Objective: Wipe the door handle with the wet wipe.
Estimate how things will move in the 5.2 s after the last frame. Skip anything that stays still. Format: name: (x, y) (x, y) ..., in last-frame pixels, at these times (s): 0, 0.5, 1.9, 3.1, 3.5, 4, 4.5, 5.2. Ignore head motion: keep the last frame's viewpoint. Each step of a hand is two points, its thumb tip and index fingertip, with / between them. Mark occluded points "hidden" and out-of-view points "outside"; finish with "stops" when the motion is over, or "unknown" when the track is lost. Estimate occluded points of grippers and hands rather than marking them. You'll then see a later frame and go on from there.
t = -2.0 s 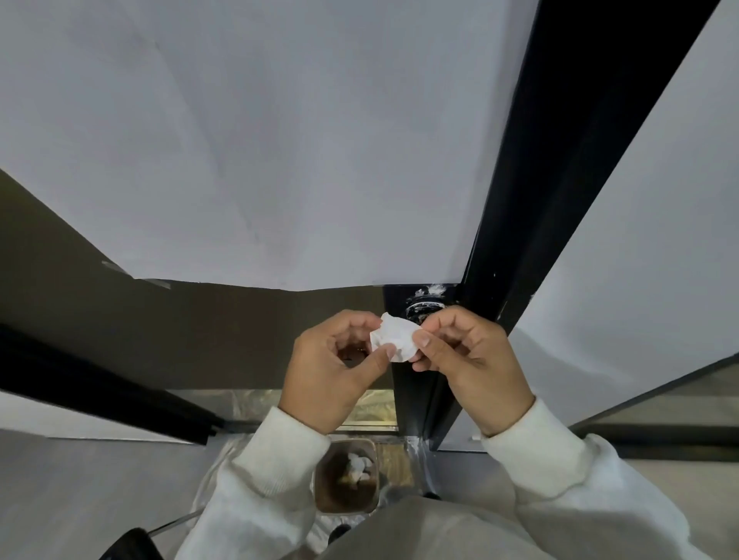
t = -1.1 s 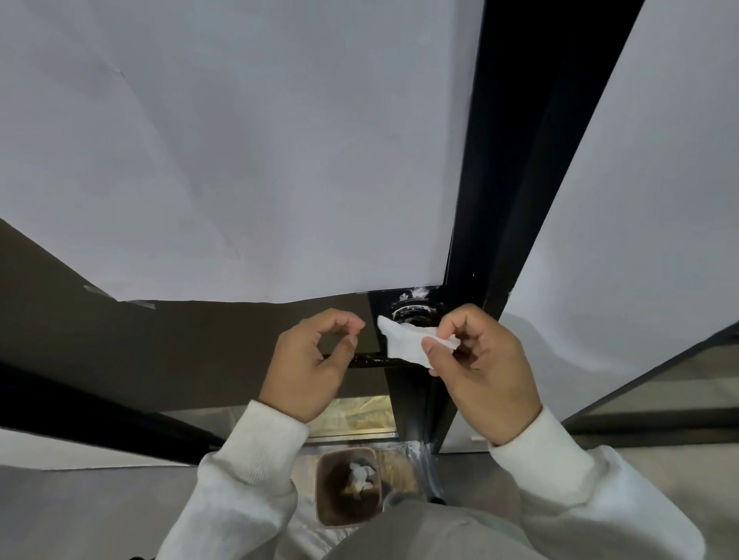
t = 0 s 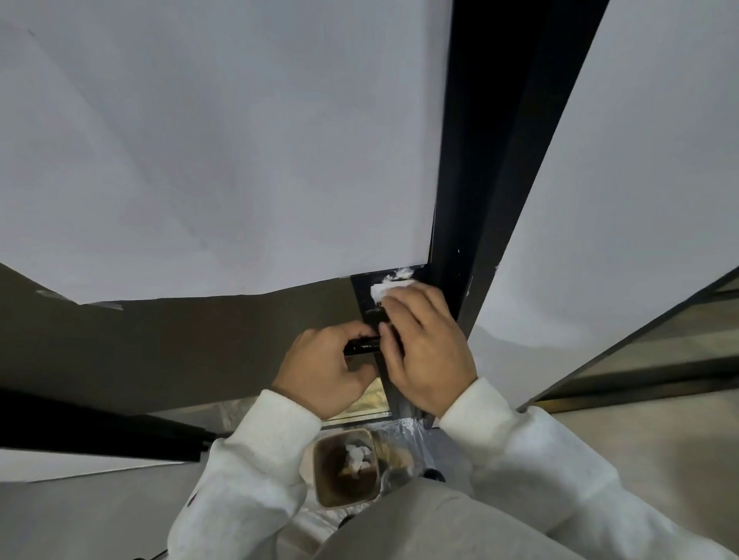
white wet wipe: (390, 290) (398, 286) (395, 272) (399, 287) (400, 290) (394, 281) (414, 290) (392, 363)
left hand: (368, 363)/(380, 335) (368, 364)/(383, 340) (366, 375)/(378, 351) (364, 372)/(384, 345) (363, 378)/(385, 340) (361, 376)/(371, 361) (370, 351)/(380, 343) (297, 333)/(317, 325)
right hand: (390, 321)/(390, 298) (419, 308)/(409, 308) (377, 326)/(391, 281) (367, 332)/(390, 287) (385, 328)/(392, 307) (371, 328)/(377, 286) (384, 327)/(412, 291) (405, 352)/(407, 348)

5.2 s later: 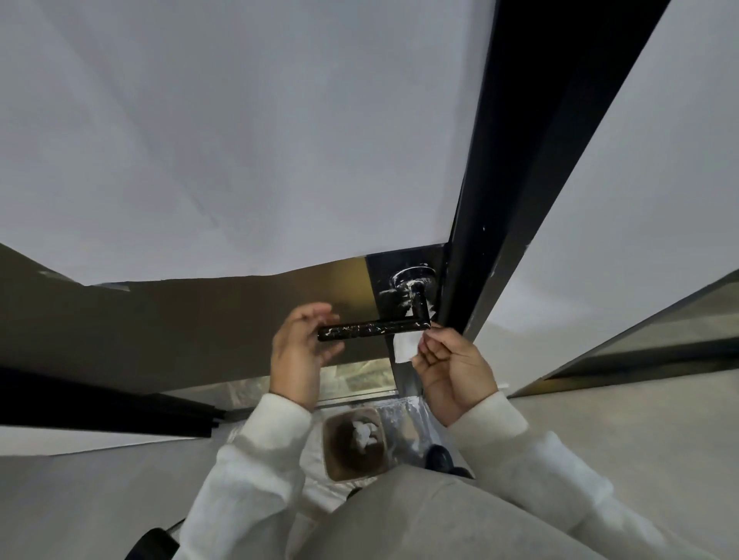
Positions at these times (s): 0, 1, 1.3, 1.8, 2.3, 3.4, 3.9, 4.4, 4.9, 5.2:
white wet wipe: (408, 345) (419, 307) (418, 298) (406, 290) (409, 301) (403, 291) (414, 278) (410, 269) (414, 283) (411, 288)
left hand: (311, 315)/(330, 306) (398, 320)/(399, 307) (394, 348)/(395, 330) (338, 347)/(342, 321) (348, 332)/(347, 318) (407, 294)/(422, 277) (388, 291)/(387, 316) (401, 290)/(403, 314) (408, 279)/(399, 300) (395, 293)/(395, 314)
right hand: (422, 334)/(424, 330) (434, 307)/(433, 303) (434, 293)/(421, 287) (373, 310)/(403, 308) (417, 289)/(423, 282) (419, 308)/(414, 283) (411, 318)/(416, 287) (407, 332)/(401, 279) (436, 330)/(429, 292) (429, 330)/(425, 289)

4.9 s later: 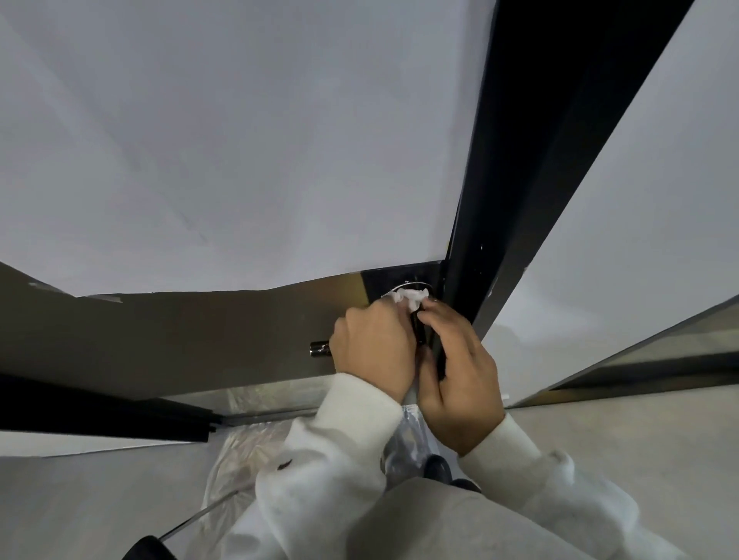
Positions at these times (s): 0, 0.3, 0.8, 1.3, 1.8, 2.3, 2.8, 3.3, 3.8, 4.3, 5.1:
white wet wipe: (409, 298) (405, 303) (406, 303) (410, 296) (417, 302) (431, 281) (389, 312) (402, 321) (422, 332) (406, 321) (392, 321)
left hand: (402, 294)/(393, 314) (389, 308)/(388, 329) (389, 300)/(389, 333) (422, 324)/(422, 301) (405, 310)/(398, 288) (433, 319)/(439, 300) (372, 314)/(383, 297) (394, 318)/(387, 308) (418, 388)/(420, 384) (401, 327)/(381, 330) (393, 319)/(400, 328)
right hand: (430, 348)/(423, 309) (423, 348)/(419, 304) (424, 341)/(404, 330) (436, 323)/(408, 312) (443, 328)/(425, 323) (445, 324)/(423, 314) (451, 324)/(422, 328) (415, 326)/(394, 318) (435, 344)/(433, 336) (422, 346)/(426, 322) (405, 365)/(402, 358)

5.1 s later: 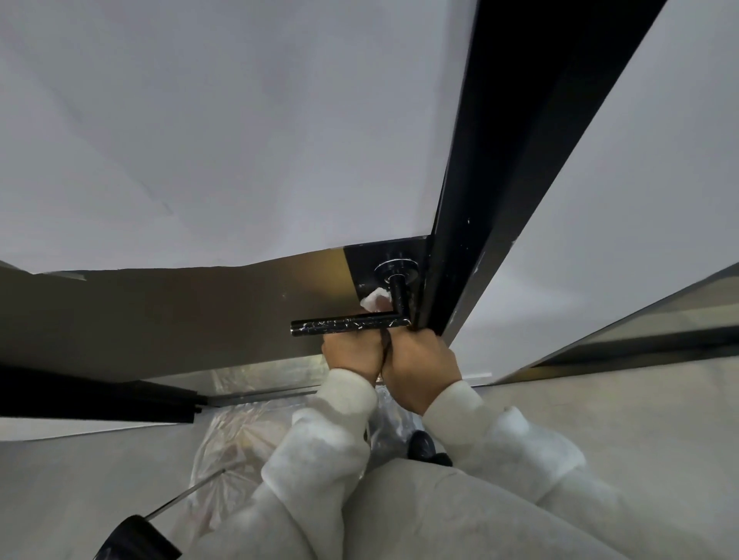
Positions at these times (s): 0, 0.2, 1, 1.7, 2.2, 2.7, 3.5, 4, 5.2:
white wet wipe: (375, 300) (374, 304) (401, 298) (355, 301) (399, 327) (383, 297) (388, 253) (398, 264) (388, 284)
left hand: (376, 297)/(383, 307) (388, 324)/(395, 322) (389, 327)/(399, 338) (364, 330)/(372, 329) (395, 334)/(400, 325) (348, 344)/(346, 341) (354, 326)/(353, 320) stops
right hand: (388, 344)/(385, 337) (388, 351)/(387, 332) (397, 341)/(404, 307) (365, 356)/(361, 329) (405, 331)/(400, 330) (387, 342)/(387, 333) (371, 300)/(400, 255) (366, 301)/(413, 259) (397, 278)/(383, 276)

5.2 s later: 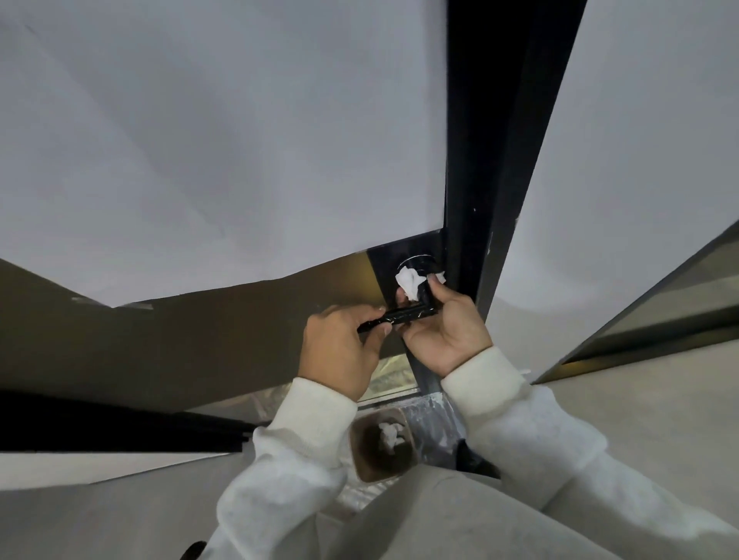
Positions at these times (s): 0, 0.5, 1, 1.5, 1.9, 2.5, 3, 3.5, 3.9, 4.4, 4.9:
white wet wipe: (413, 282) (432, 283) (424, 287) (403, 288) (435, 282) (401, 263) (420, 260) (422, 291) (421, 303) (416, 301) (446, 301)
left hand: (387, 325)/(386, 314) (387, 320)/(384, 307) (387, 320)/(385, 309) (388, 320)/(386, 307) (389, 318)/(387, 306) (384, 324)/(388, 321) (390, 318)/(388, 306) (389, 314)/(387, 304) (387, 318)/(387, 311) (387, 322)/(384, 310) (337, 324)/(338, 322)
right hand: (421, 276)/(408, 276) (436, 282)/(431, 280) (422, 295)/(430, 285) (403, 298)/(415, 287) (448, 292)/(438, 283) (412, 292)/(407, 266) (430, 270)/(422, 262) (421, 298)/(420, 286) (426, 287)/(404, 288) (433, 277)/(397, 290) (452, 309)/(445, 295)

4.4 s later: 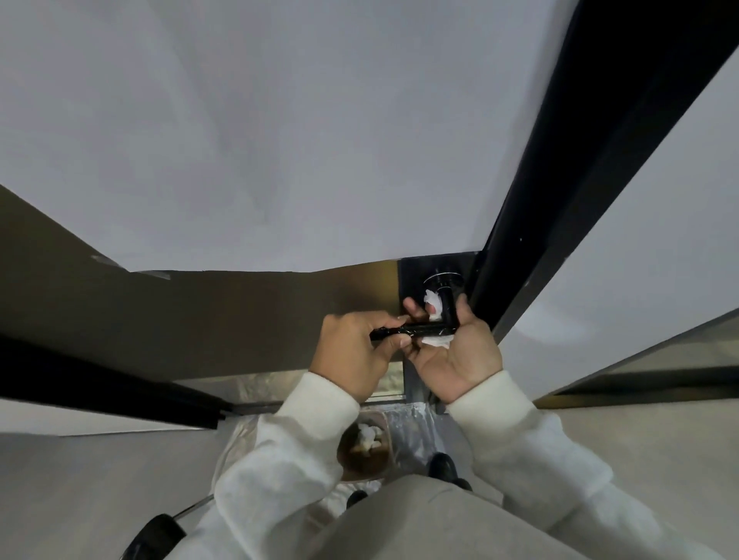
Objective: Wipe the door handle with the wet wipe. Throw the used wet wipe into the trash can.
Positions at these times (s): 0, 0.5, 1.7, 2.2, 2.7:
white wet wipe: (435, 316) (471, 324) (461, 337) (407, 397) (354, 451)
left hand: (406, 334)/(404, 321) (354, 328)/(355, 325) (348, 335)/(357, 331) (348, 370)/(355, 359) (357, 455)/(356, 458)
right hand: (456, 296)/(418, 302) (476, 333)/(470, 317) (469, 339)/(468, 335) (409, 396)/(419, 396) (356, 457)/(362, 457)

